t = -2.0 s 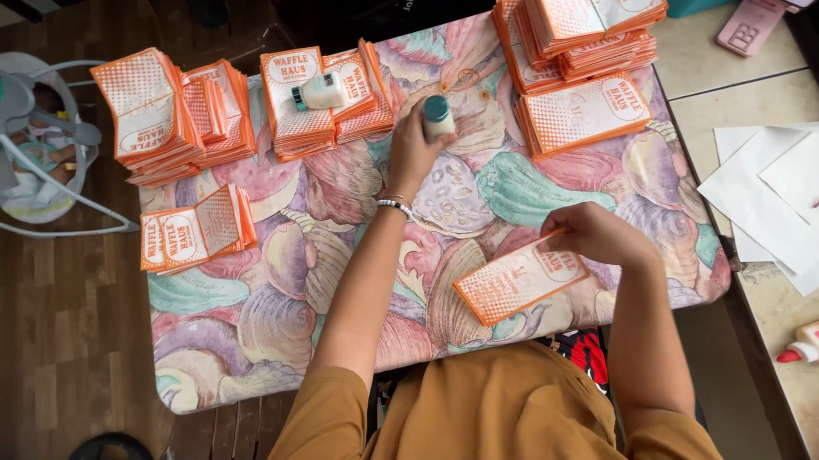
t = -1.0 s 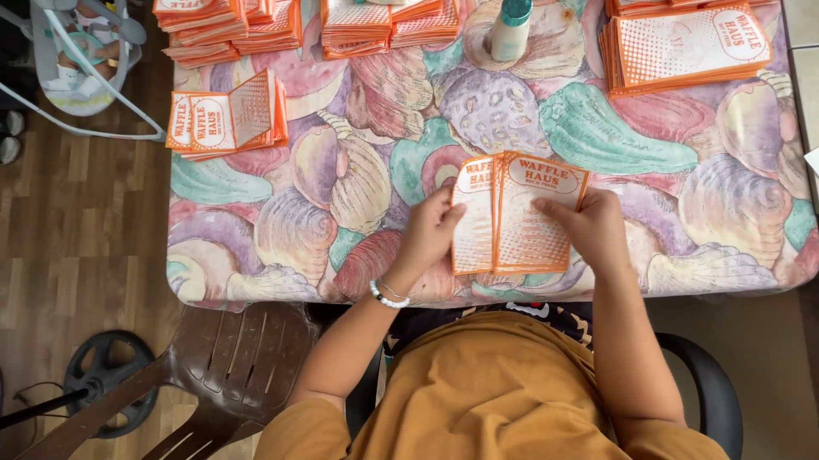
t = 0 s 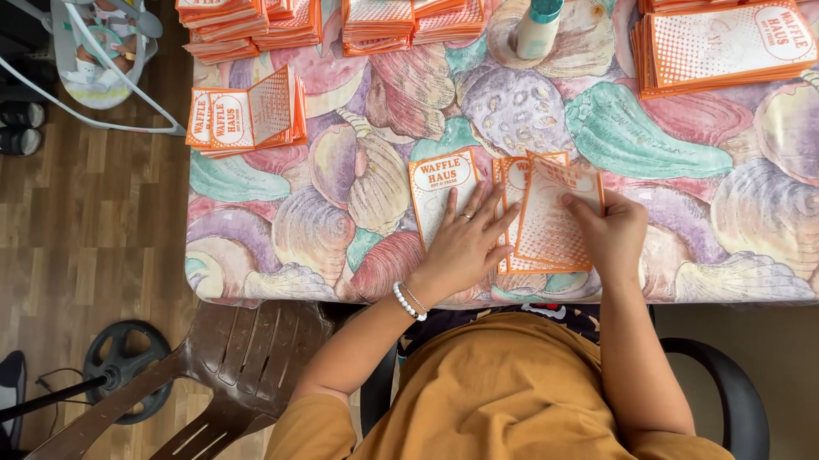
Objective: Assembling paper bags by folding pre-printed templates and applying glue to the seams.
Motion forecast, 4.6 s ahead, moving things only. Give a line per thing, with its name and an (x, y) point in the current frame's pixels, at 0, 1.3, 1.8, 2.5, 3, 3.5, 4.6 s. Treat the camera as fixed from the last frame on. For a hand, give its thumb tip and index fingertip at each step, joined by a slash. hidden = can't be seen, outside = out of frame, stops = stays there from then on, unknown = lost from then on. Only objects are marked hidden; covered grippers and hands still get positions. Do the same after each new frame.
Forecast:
orange and white Waffle Haus bag: (511, 211) (487, 201) stops
orange and white Waffle Haus bag: hidden (545, 204) (533, 206) (560, 194) stops
orange and white Waffle Haus bag: hidden hidden (552, 195) (638, 182) stops
orange and white Waffle Haus bag: (561, 212) (589, 195) (599, 204) (675, 201) (744, 198) (730, 202) (744, 198)
left hand: (511, 248)/(518, 207) (489, 278)/(504, 234) (530, 270)/(544, 231) (551, 281)/(575, 239) (642, 291)/(678, 262) (688, 296)/(707, 255) (680, 252)/(708, 236)
right hand: (568, 202)/(577, 203) (616, 189)/(633, 221) (605, 197)/(615, 191) (677, 194)/(693, 189) (758, 190)/(791, 189) (749, 244)/(802, 235) (751, 270)/(760, 240)

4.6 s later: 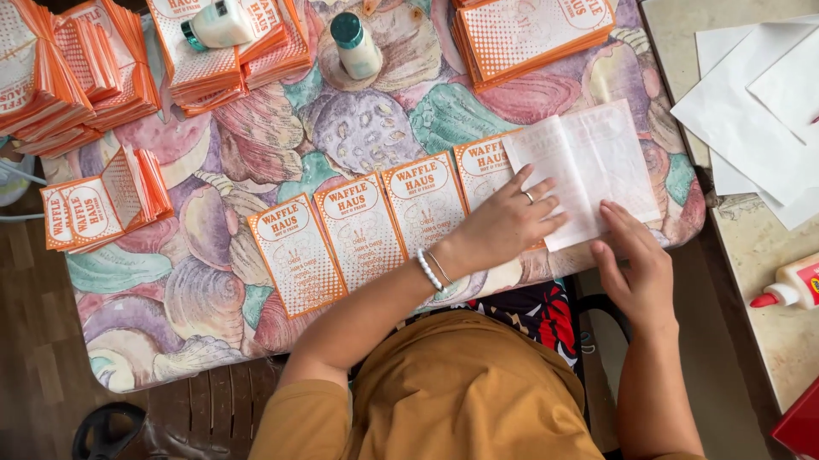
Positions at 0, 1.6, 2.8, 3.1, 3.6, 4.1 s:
white glue bottle with red tip: (796, 285) hidden (609, 261) (642, 257) (661, 255) (666, 257)
orange and white Waffle Haus bag: (582, 172) (603, 172) stops
right hand: (597, 243)/(601, 212) (795, 293)/outside (587, 244)/(621, 250) (619, 233)/(649, 251) (644, 232)/(682, 240) (650, 236)/(690, 243)

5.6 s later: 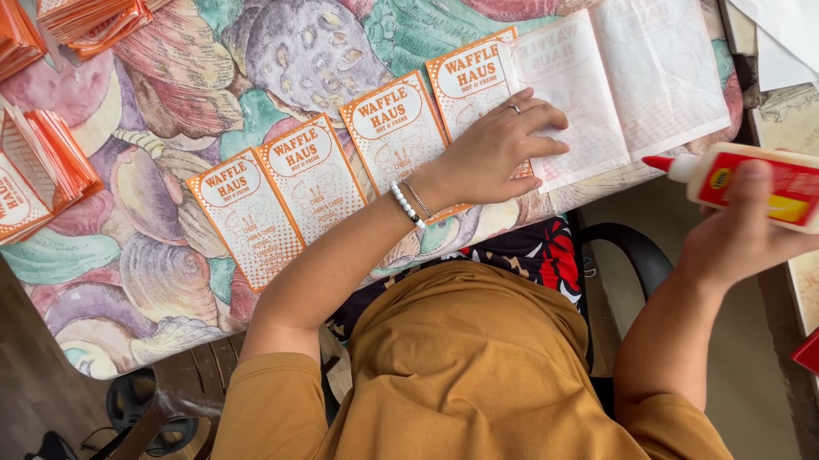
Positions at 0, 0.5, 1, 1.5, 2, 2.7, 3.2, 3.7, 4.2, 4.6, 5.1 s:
white glue bottle with red tip: (749, 184) (636, 217) (337, 339) (698, 221) (770, 229) (745, 200) (633, 213) (599, 202) (603, 203) (675, 188) (688, 186)
orange and white Waffle Haus bag: (614, 87) (614, 87) (614, 87) (614, 87) (552, 73) (574, 66) (594, 75) stops
left hand: (541, 179)/(568, 151) (315, 102)/(376, 143) (75, 384)/(241, 316) (564, 115)/(572, 116) (562, 145)/(561, 86) (536, 168)/(554, 125) (554, 177)/(575, 136) stops
right hand: (758, 162)/(804, 170) (612, 202)/(617, 184) (398, 288)/(390, 272) (668, 214)/(668, 186) (742, 213)/(748, 200) (720, 172)/(761, 172) (625, 186)/(659, 184) (601, 175)/(632, 174) (606, 178)/(648, 179) (667, 158)/(702, 180) (683, 158)/(730, 173)

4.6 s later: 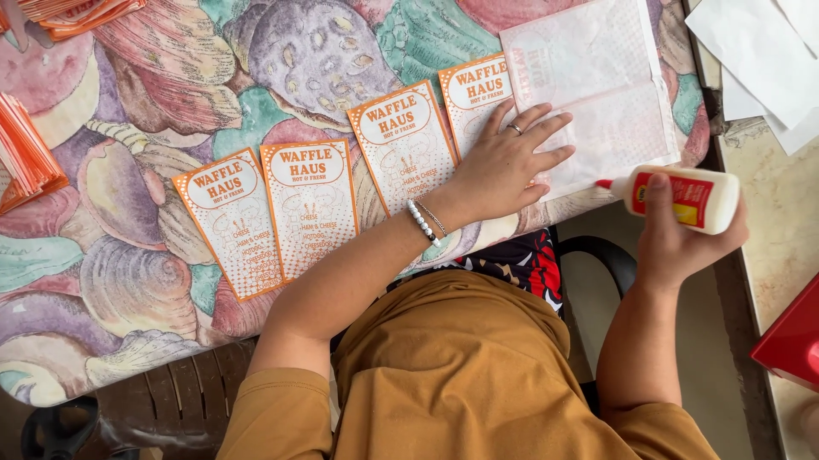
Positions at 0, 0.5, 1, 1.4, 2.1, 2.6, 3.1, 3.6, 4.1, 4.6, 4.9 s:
white glue bottle with red tip: (678, 197) (686, 196) (730, 188) (735, 188) (760, 183) (740, 185) (776, 178) (806, 181) (813, 182) stops
orange and white Waffle Haus bag: (590, 93) (590, 93) (590, 93) (590, 93) (590, 93) (590, 93) (590, 93) (590, 93) (590, 93) (590, 93) (603, 112)
left hand: (546, 188)/(571, 152) (545, 188)/(570, 153) (545, 190)/(571, 152) (545, 189)/(571, 153) (543, 190)/(570, 154) (543, 191)/(567, 154) (545, 190)/(569, 156) (595, 148)/(601, 135) outside/(287, 395) (560, 152)/(524, 164) (551, 132)/(527, 122)
right hand: (657, 172)/(686, 193) (668, 173)/(709, 188) (719, 163)/(759, 179) (727, 163)/(772, 178) (755, 154)/(780, 167) (733, 161)/(799, 181) (786, 152)/(812, 168) outside/(817, 188) (467, 249)/(448, 221) (581, 42)/outside (588, 55)/(571, 2)

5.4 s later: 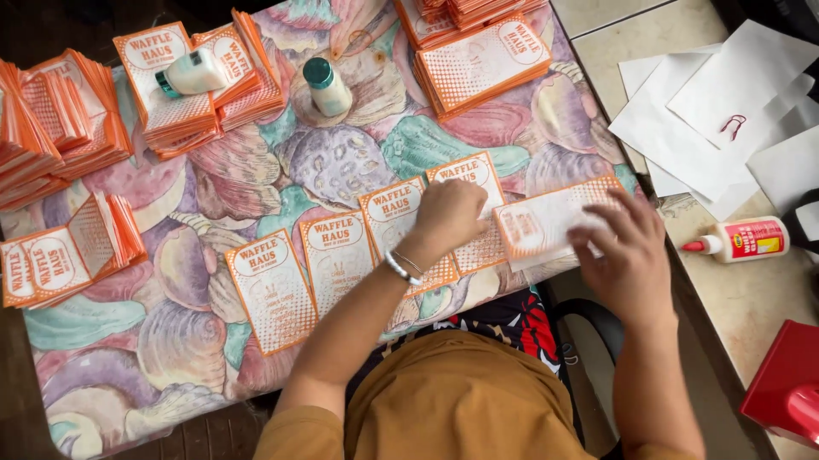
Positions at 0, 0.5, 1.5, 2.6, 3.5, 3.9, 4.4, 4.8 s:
orange and white Waffle Haus bag: (561, 221) (566, 226) (489, 275) (442, 293) (458, 288) (498, 295) (499, 281) (506, 280)
left hand: (497, 221)/(476, 219) (534, 228)/(524, 210) (456, 251)/(452, 243) (417, 281)/(416, 283) (423, 293)/(413, 253) (427, 272)/(425, 267) (412, 274)/(411, 264) (408, 274)/(415, 267)
right hand: (575, 232)/(575, 233) (634, 258)/(632, 262) (526, 248)/(610, 198) (467, 258)/(473, 260) (493, 284)/(498, 215) (542, 298)/(591, 210) (552, 263)/(615, 216) (562, 253)/(615, 222)

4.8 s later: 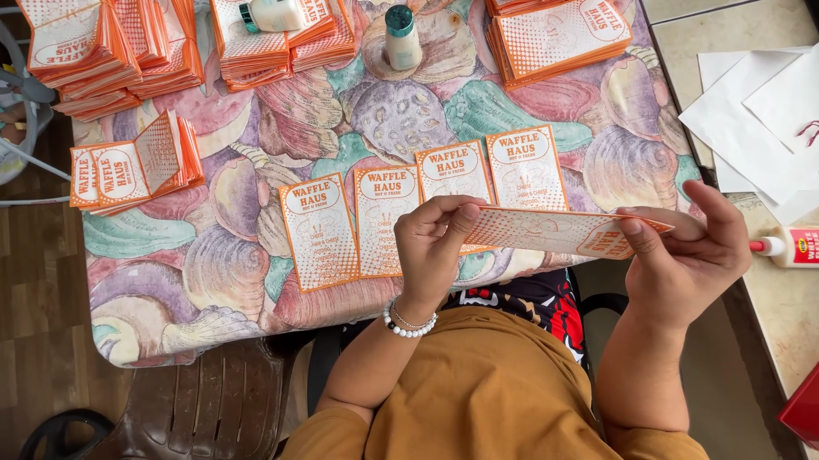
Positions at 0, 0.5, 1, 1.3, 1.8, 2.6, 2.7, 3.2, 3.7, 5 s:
orange and white Waffle Haus bag: (526, 175) (526, 175) (526, 175) (526, 175) (526, 175) (526, 175) (526, 175) (526, 175) (526, 175) (497, 216)
orange and white Waffle Haus bag: (567, 231) (568, 232) (568, 232) (541, 218) (520, 232) (540, 182) (555, 165) (610, 164) stops
left hand: (474, 207)/(479, 205) (477, 202)/(479, 197) (477, 201)/(480, 199) (484, 195)/(485, 197) (482, 191)/(484, 205) (461, 179)/(471, 174) (482, 193)/(490, 189) (533, 246)/(539, 212) (526, 227)/(532, 219) (479, 189)/(449, 153)
right hand: (625, 216)/(690, 187) (647, 217)/(706, 191) (652, 212)/(705, 185) (566, 204)/(596, 166) (561, 205)/(565, 207) (546, 212)/(566, 186) (582, 196)/(619, 163) (656, 153)/(674, 106) (581, 218)/(590, 200) (529, 242)/(524, 216)

